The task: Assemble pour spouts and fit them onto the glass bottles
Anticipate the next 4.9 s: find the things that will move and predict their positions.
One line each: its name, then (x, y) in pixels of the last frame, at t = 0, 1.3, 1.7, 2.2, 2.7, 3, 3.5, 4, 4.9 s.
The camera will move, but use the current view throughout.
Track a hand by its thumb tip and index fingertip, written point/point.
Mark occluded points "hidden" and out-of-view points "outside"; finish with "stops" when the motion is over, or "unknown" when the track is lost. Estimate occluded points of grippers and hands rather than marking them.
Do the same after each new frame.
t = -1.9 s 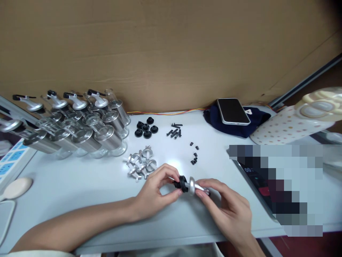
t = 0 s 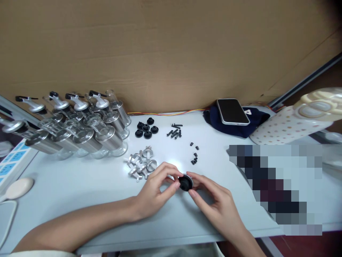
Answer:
silver pour spout: (188, 178) (186, 183) (186, 184) (185, 185) (183, 176) (185, 180) (183, 178) (177, 176) (168, 162)
black ribbed stopper: (184, 183) (186, 190) (185, 191) (185, 192) (183, 185) (186, 188) (183, 186) (177, 186) (166, 169)
black lever: hidden hidden hidden hidden hidden hidden hidden (178, 136) (181, 160)
left hand: (178, 183)/(185, 179) (182, 200)/(187, 188) (182, 200)/(185, 191) (181, 203)/(183, 193) (178, 188)/(183, 178) (186, 197)/(190, 181) (184, 191)/(192, 179) (183, 191)/(175, 174) (173, 170)/(169, 162)
right hand: (190, 187)/(186, 175) (192, 196)/(184, 182) (191, 198)/(182, 189) (191, 199)/(186, 196) (187, 189)/(187, 182) (190, 191)/(189, 182) (193, 187)/(186, 178) (178, 137)/(176, 138) (180, 153)/(181, 156)

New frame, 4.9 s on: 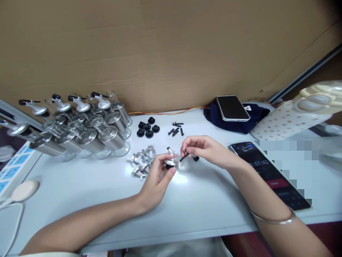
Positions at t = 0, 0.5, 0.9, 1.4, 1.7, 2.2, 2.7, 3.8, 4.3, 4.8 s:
silver pour spout: (170, 160) (172, 161) (177, 166) (177, 167) (177, 166) (179, 169) (182, 174) (186, 179) stops
black ribbed stopper: (169, 166) (171, 167) (175, 173) (175, 174) (175, 174) (178, 177) (180, 183) (184, 188) stops
black lever: (184, 157) (179, 154) (180, 154) (182, 157) (182, 157) (184, 160) (185, 163) (193, 170) stops
left hand: (176, 168)/(171, 159) (177, 169)/(172, 159) (180, 176)/(174, 149) (181, 178)/(176, 150) (181, 178)/(177, 150) (185, 185)/(180, 155) (190, 194)/(183, 158) (193, 202)/(185, 159) stops
right hand: (182, 150)/(183, 153) (177, 150)/(178, 146) (177, 150)/(176, 150) (175, 152)/(175, 154) (176, 153)/(176, 155) (176, 155)/(181, 155) (186, 181)/(185, 160) (196, 178)/(190, 165) (196, 179)/(188, 168) (197, 180)/(191, 168)

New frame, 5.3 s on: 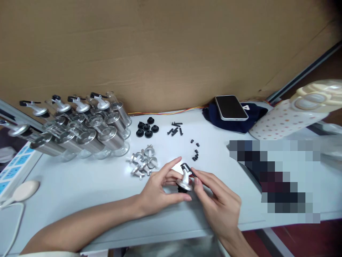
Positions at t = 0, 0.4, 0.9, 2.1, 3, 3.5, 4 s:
silver pour spout: (185, 180) (185, 180) (183, 178) (184, 172) (194, 175) (193, 176) (205, 174)
black ribbed stopper: (182, 189) (182, 189) (180, 186) (185, 182) (195, 184) (199, 183) (203, 182)
black lever: (191, 171) (191, 170) (189, 167) (183, 164) (194, 163) (193, 165) (206, 161)
glass bottle with steel sleeve: (112, 139) (112, 139) (112, 139) (112, 139) (112, 139) (108, 139) (94, 136)
left hand: (192, 203)/(184, 159) (192, 201)/(186, 160) (191, 197)/(185, 160) (178, 177)/(186, 171) (139, 146)/(145, 136) (102, 125)/(103, 120) (99, 132)/(78, 118)
right hand: (196, 178)/(189, 172) (196, 178)/(189, 173) (193, 183)/(189, 169) (188, 185)/(186, 168) (193, 186)/(196, 177) (193, 186)/(187, 180) (205, 184)/(201, 175)

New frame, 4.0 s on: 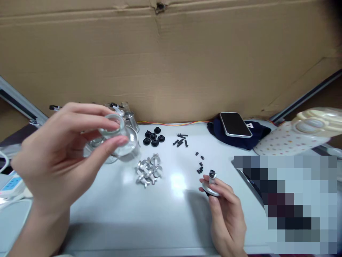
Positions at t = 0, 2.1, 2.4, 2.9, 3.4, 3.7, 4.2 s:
silver pour spout: (211, 186) (260, 179) (193, 162) (195, 163) (193, 168) (194, 168) (196, 175)
black ribbed stopper: (209, 194) (262, 196) (191, 172) (193, 174) hidden hidden hidden
black lever: (212, 174) (265, 153) (199, 146) (198, 146) (194, 155) (198, 157) (200, 170)
glass bottle with steel sleeve: (123, 141) (185, 184) (185, 184) (186, 183) (185, 184) (185, 184) (186, 189)
left hand: (126, 138)/(115, 126) (194, 194)/(186, 160) (190, 192)/(187, 157) (188, 189)/(191, 160) (187, 188)/(190, 165) (188, 189)/(193, 166) (190, 190)/(194, 186)
right hand: (211, 197)/(207, 187) (272, 189)/(245, 171) (190, 185)/(188, 160) (190, 181)/(187, 162) (192, 181)/(183, 168) (194, 181)/(187, 168) (195, 184)/(185, 179)

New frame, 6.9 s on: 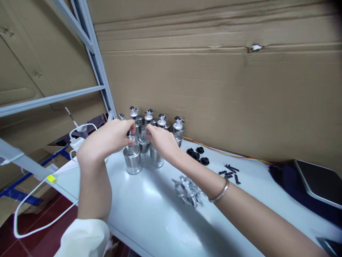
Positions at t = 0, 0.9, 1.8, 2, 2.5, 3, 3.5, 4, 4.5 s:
silver pour spout: (130, 137) (140, 125) stops
black lever: (129, 133) hidden (136, 117) stops
glass bottle with steel sleeve: (132, 157) (141, 142) stops
glass bottle with steel sleeve: (156, 153) (169, 154) (172, 153) stops
glass bottle with steel sleeve: (143, 145) (154, 148) stops
silver pour spout: hidden hidden hidden (201, 182) (202, 183) (238, 195) (258, 220) (248, 220) (242, 220)
left hand: (133, 141)/(132, 137) (140, 127)/(145, 125) outside unknown
right hand: (147, 135)/(146, 134) (164, 145)/(161, 129) (220, 156)/(218, 155) (222, 177)/(217, 181) (206, 183)/(201, 184) (240, 194)/(238, 197) (264, 236)/(262, 228) (252, 230)/(254, 226) (257, 255)/outside

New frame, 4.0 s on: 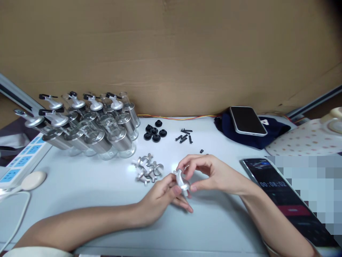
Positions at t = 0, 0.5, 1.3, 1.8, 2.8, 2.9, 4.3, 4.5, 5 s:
silver pour spout: (182, 183) (179, 183) (184, 187) (200, 191) (189, 187) (189, 184) (185, 169) (181, 167) (177, 163)
small black cap: hidden hidden (203, 152) (203, 152) (203, 154) (200, 154) (194, 150) (193, 151) (189, 156)
left hand: (183, 184)/(185, 186) (178, 185)/(184, 186) (184, 190)/(191, 187) (202, 193)/(204, 196) (193, 183)/(191, 193) (192, 183)/(190, 192) (181, 166)/(181, 172) (181, 165)/(179, 172) (179, 164)/(179, 169)
right hand: (188, 188)/(191, 182) (197, 200)/(190, 207) (191, 206)/(184, 209) (202, 216)/(192, 218) (201, 156)/(204, 158) (198, 155)/(203, 158) (194, 152)/(189, 151) (194, 151)/(187, 150) (190, 158)/(186, 159)

